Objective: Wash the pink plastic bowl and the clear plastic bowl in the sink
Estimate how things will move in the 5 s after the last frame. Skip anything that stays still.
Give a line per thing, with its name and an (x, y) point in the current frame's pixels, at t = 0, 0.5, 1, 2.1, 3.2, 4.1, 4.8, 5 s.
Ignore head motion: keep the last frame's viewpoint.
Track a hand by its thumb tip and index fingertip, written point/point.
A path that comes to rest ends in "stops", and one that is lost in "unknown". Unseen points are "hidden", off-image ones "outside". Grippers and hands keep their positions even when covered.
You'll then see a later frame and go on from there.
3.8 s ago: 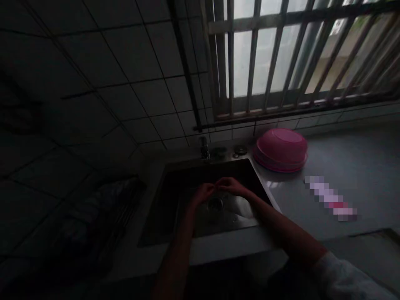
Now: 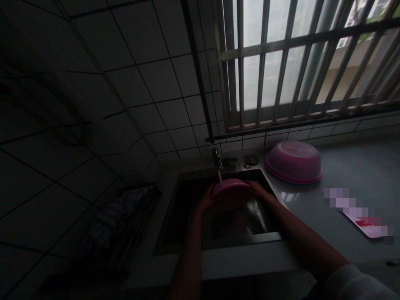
pink plastic bowl: (231, 193) (228, 197) (225, 208) (227, 212) (228, 203) (232, 201) (239, 195) (241, 197)
green scouring pad: (229, 163) (229, 163) (229, 163) (228, 162) (225, 159) (236, 191) (219, 199) (226, 183)
left hand: (222, 198)/(218, 182) (216, 192)/(216, 182) (214, 196)/(220, 188) (221, 199)/(225, 191) (220, 189)/(220, 182) (221, 185)/(221, 181) (219, 183)/(222, 184) (223, 187)/(222, 182)
right hand: (244, 189)/(239, 185) (244, 190)/(238, 186) (237, 193)/(230, 185) (231, 163)/(228, 154) (229, 162)/(226, 162) (238, 179)/(237, 182) (218, 196)/(217, 195) (222, 186)/(222, 184)

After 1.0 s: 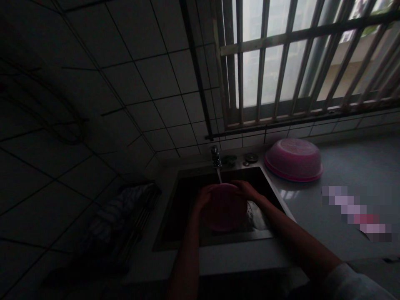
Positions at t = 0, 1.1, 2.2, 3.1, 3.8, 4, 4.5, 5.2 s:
pink plastic bowl: (224, 207) (226, 210) (227, 201) (231, 200) (238, 194) (240, 196) stops
green scouring pad: (229, 160) (227, 161) (223, 158) (235, 189) (218, 197) (225, 182) stops
left hand: (213, 195)/(219, 186) (220, 197)/(224, 190) (219, 187)/(219, 181) (220, 184)/(221, 180) (218, 182)/(221, 182) (222, 186)/(221, 181) (223, 185)/(227, 186) (221, 182)/(226, 182)
right hand: (236, 192)/(230, 184) (230, 162)/(227, 153) (228, 161)/(226, 160) (237, 178)/(236, 181) (217, 195)/(216, 193) (221, 185)/(222, 183) (223, 185)/(223, 186) (226, 182)/(225, 184)

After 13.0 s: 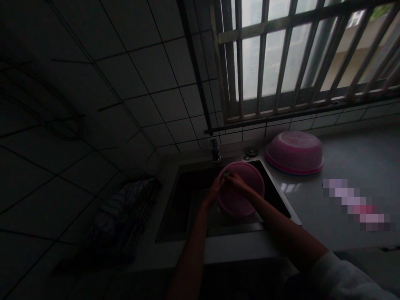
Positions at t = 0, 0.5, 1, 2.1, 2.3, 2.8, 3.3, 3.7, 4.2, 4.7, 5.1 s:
green scouring pad: (226, 178) (221, 194) (219, 191) (225, 181) (219, 196) (218, 198) (221, 188) (227, 177) (221, 184) (219, 195) (219, 197)
right hand: (225, 178)/(224, 178) (220, 192)/(218, 191) (218, 194)/(216, 192) (223, 184)/(222, 183) (218, 196)/(217, 194) (218, 197)/(217, 195) (221, 188)/(219, 188) (229, 173)/(227, 173) (222, 186)/(221, 186) (218, 195)/(218, 195) (218, 193)/(218, 193)

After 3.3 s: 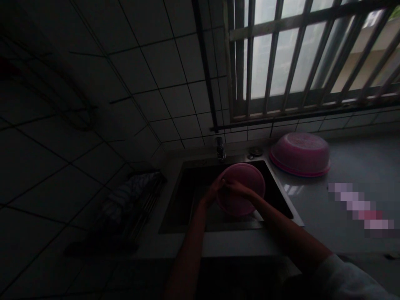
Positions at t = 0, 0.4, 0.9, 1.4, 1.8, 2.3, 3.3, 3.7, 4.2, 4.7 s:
green scouring pad: (224, 185) (230, 175) (224, 181) (221, 192) (221, 194) (222, 193) (222, 193) (229, 177) stops
right hand: (223, 186)/(222, 185) (232, 171)/(230, 171) (224, 183)/(223, 183) (220, 192)/(220, 192) (220, 190)/(220, 190) (221, 188)/(220, 188) (220, 192)/(220, 191) (227, 177)/(226, 178) stops

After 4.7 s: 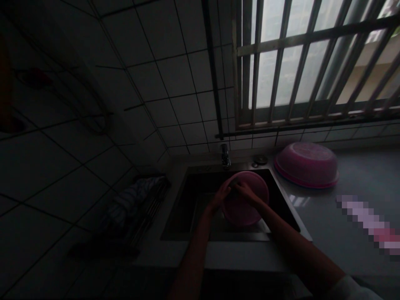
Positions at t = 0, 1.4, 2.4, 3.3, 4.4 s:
green scouring pad: (234, 187) (233, 184) (227, 197) stops
right hand: (231, 187)/(230, 187) (233, 184)/(232, 184) (227, 192)/(225, 190) (224, 200)/(223, 199) (225, 195)/(224, 195)

